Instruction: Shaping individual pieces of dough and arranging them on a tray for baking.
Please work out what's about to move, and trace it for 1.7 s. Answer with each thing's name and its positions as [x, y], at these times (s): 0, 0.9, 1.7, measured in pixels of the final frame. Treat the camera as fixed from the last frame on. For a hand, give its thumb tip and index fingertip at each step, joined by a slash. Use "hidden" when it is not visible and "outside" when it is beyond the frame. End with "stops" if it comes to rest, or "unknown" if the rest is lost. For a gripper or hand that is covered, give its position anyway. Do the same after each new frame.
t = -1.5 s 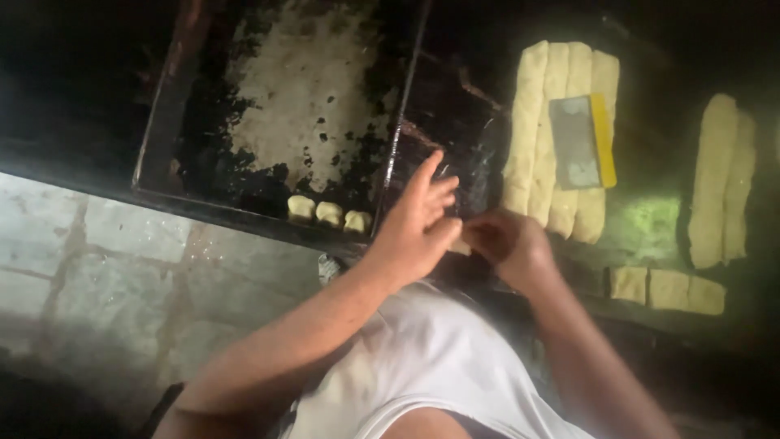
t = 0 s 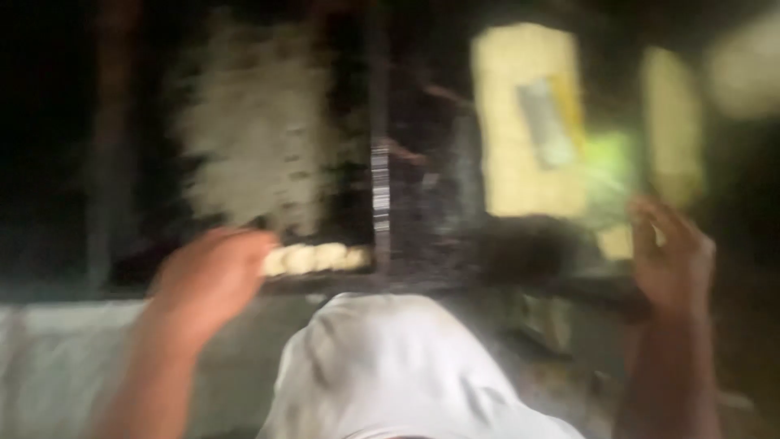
small dough piece: [615, 241] [459, 236] [471, 245]
left hand: [264, 249]/[264, 247] [485, 244]/[487, 226] [496, 269]/[500, 258]
right hand: [640, 215]/[637, 205] [680, 222]/[688, 208] [504, 254]/[509, 240]

